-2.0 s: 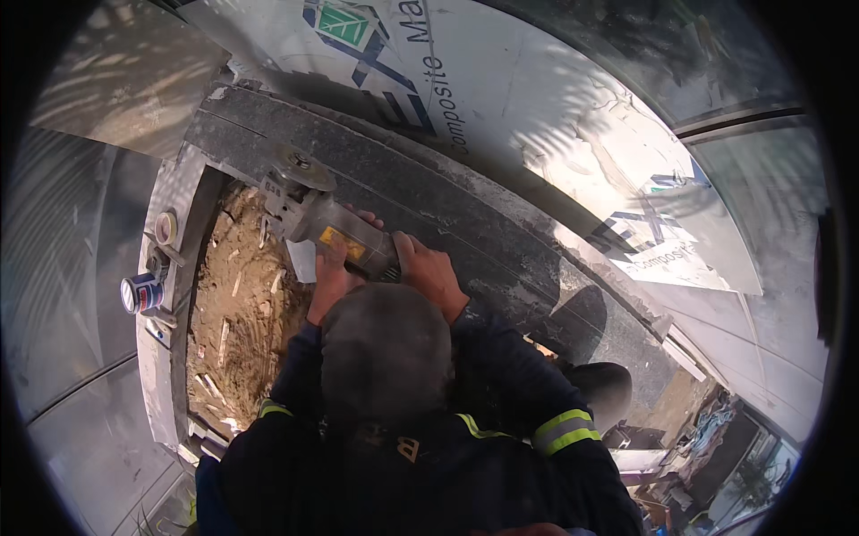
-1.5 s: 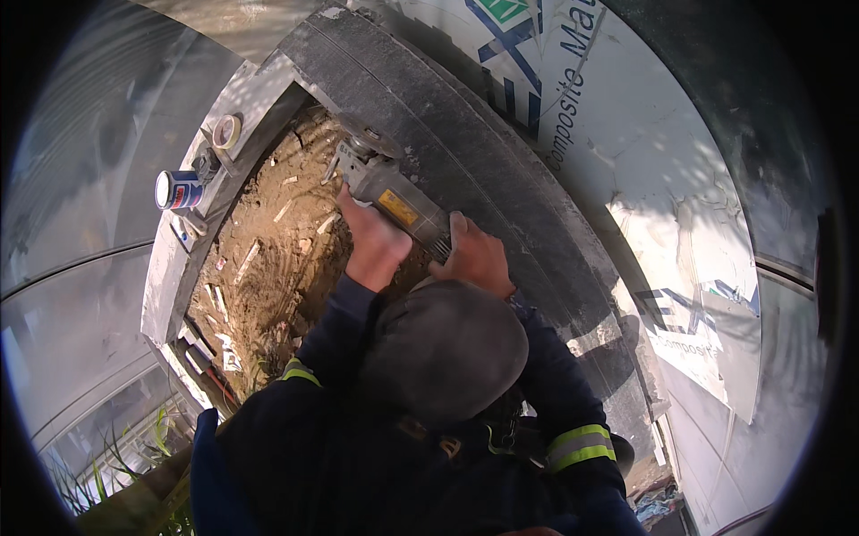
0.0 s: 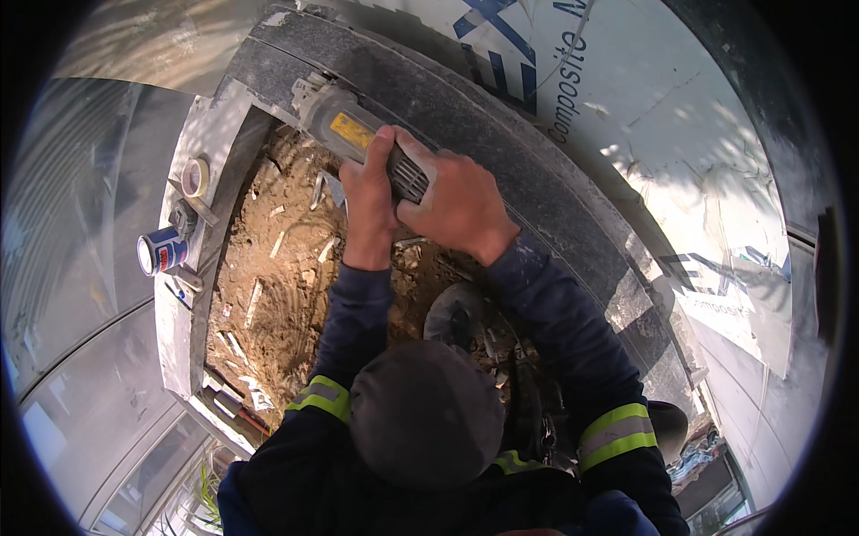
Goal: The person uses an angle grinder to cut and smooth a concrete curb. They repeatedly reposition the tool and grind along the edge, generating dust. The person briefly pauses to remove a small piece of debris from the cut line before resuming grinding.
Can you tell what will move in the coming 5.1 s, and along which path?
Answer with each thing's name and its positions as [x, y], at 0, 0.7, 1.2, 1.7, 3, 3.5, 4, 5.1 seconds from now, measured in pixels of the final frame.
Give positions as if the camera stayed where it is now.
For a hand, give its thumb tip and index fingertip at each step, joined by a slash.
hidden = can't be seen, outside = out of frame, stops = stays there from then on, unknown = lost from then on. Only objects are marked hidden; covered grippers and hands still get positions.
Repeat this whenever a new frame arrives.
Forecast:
gray angle grinder with yellow label: [357, 131] [341, 117] [362, 134] [347, 123] [363, 139] [360, 135] [387, 156] [366, 140]
left hand: [379, 131]/[392, 134] [347, 117]/[373, 119] [377, 137]/[397, 141] [358, 123]/[381, 127] [379, 140]/[401, 143] [379, 135]/[398, 141] [406, 158]/[419, 159] [380, 142]/[406, 145]
right hand: [412, 206]/[403, 130] [382, 186]/[381, 114] [402, 210]/[410, 131] [391, 193]/[393, 119] [408, 211]/[413, 135] [409, 208]/[409, 134] [430, 233]/[437, 151] [413, 215]/[417, 139]

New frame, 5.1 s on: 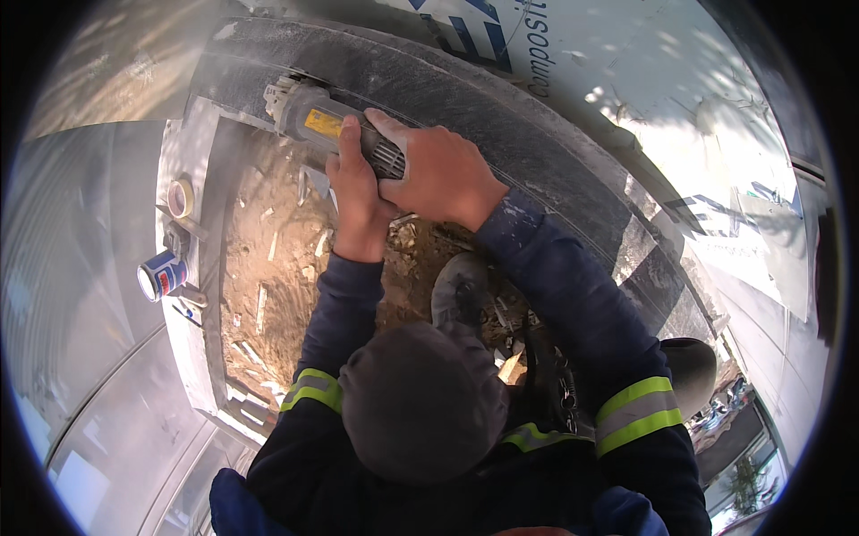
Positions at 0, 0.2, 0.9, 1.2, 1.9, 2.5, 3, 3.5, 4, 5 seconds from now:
gray angle grinder with yellow label: [330, 123] [341, 132] [337, 125] [353, 134] [362, 137] [374, 142] [361, 135] [347, 124] [371, 138] [363, 135]
left hand: [345, 123]/[374, 121] [355, 130]/[382, 129] [355, 125]/[381, 124] [371, 131]/[393, 129] [389, 137]/[399, 133] [392, 144]/[415, 141] [374, 135]/[401, 134] [360, 123]/[386, 122] [386, 139]/[409, 137] [379, 135]/[401, 132]
right hand: [390, 189]/[382, 112] [400, 201]/[392, 121] [398, 194]/[390, 112] [415, 203]/[406, 120] [427, 211]/[417, 126] [438, 219]/[429, 131] [425, 211]/[416, 125] [407, 195]/[398, 116] [433, 213]/[424, 129] [427, 212]/[418, 127]

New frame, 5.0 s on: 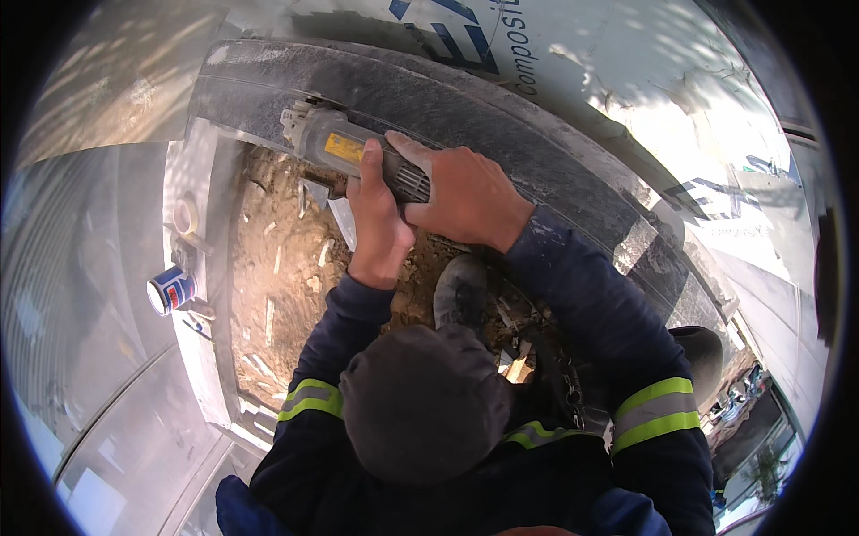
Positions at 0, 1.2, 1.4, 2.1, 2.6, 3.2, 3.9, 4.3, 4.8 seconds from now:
gray angle grinder with yellow label: [350, 146] [352, 146] [378, 159] [387, 163] [363, 153] [369, 153] [370, 154] [387, 162] [403, 172]
left hand: [365, 145]/[388, 141] [369, 142]/[389, 138] [397, 158]/[416, 154] [408, 163]/[427, 160] [380, 149]/[401, 146] [389, 154]/[409, 149] [400, 161]/[407, 152] [412, 161]/[429, 160] [420, 173]/[438, 171]
right hand: [416, 215]/[402, 134] [419, 207]/[400, 130] [446, 231]/[428, 146] [451, 236]/[440, 153] [429, 219]/[411, 138] [437, 221]/[419, 141] [436, 220]/[419, 142] [453, 233]/[440, 150] [470, 245]/[457, 164]

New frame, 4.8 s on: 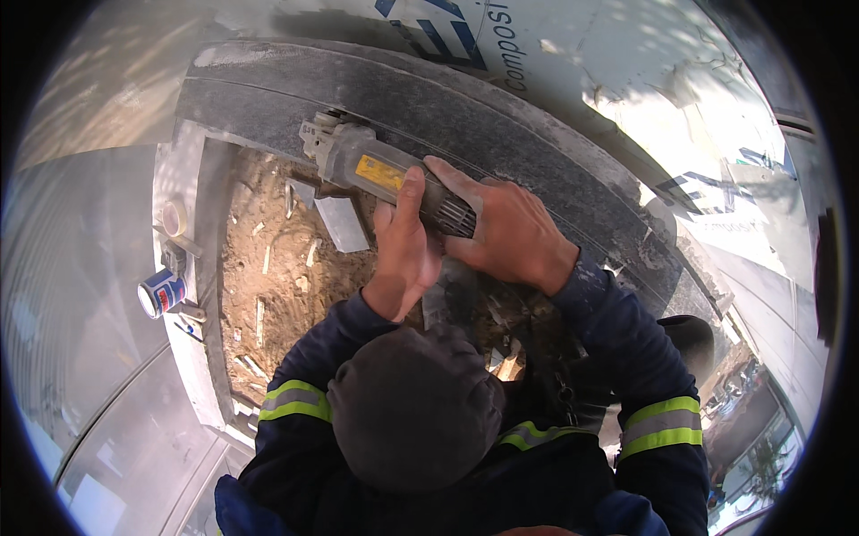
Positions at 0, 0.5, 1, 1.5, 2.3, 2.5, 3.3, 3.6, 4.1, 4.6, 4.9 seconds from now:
gray angle grinder with yellow label: [383, 169] [361, 155] [365, 160] [376, 166] [377, 169] [363, 156] [372, 163] [385, 172] [398, 177] [378, 163] [393, 173]
left hand: [399, 169]/[420, 167] [378, 150]/[402, 149] [413, 184]/[420, 151] [428, 188]/[439, 154] [427, 190]/[438, 154] [412, 175]/[422, 136] [419, 185]/[431, 146] [435, 197]/[449, 156] [449, 200]/[466, 163] [426, 187]/[437, 150] [443, 195]/[458, 165]
right hand: [451, 241]/[437, 159] [426, 224]/[410, 140] [439, 231]/[426, 152] [454, 242]/[444, 160] [457, 244]/[449, 166] [435, 224]/[427, 150] [448, 235]/[439, 159] [466, 247]/[460, 168] [477, 251]/[470, 177] [454, 234]/[455, 164] [477, 249]/[487, 197]

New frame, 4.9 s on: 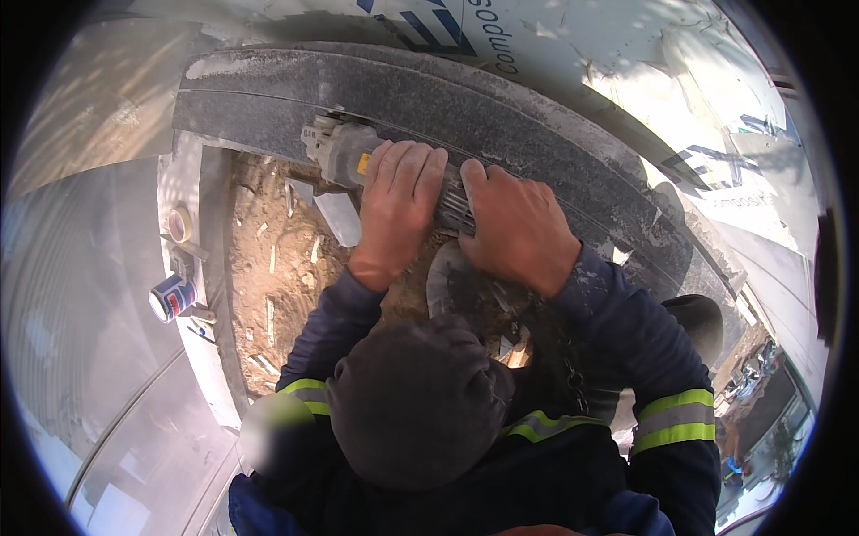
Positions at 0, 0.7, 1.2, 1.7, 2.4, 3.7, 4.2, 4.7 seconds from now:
gray angle grinder with yellow label: [378, 163] [377, 162] [391, 169] [381, 162] [395, 169] [408, 175] [397, 168] [392, 163]
left hand: [432, 182]/[442, 150] [429, 184]/[440, 150] [448, 186]/[456, 160] [432, 181]/[441, 151] [450, 188]/[460, 161] [459, 196]/[472, 167] [444, 188]/[455, 159] [437, 182]/[447, 150]
right hand: [470, 233]/[476, 180] [477, 216]/[474, 184] [482, 240]/[489, 190] [476, 224]/[477, 179] [492, 236]/[496, 197] [507, 236]/[507, 205] [488, 232]/[491, 192] [482, 219]/[482, 183]

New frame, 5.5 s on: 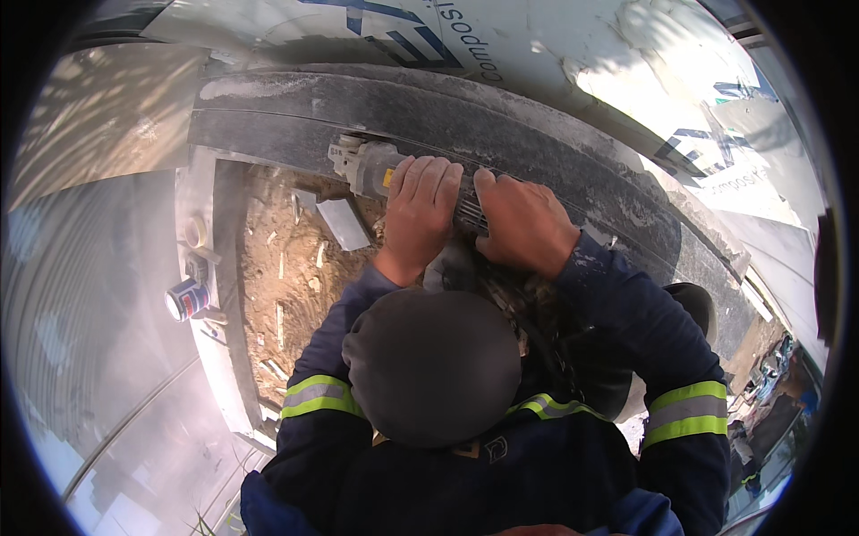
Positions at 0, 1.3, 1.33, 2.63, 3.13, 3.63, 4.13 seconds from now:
left hand: [446, 194]/[457, 166] [456, 196]/[461, 171] [458, 196]/[464, 170] [467, 198]/[474, 174] [460, 194]/[467, 172] [447, 189]/[455, 161] [458, 190]/[467, 168]

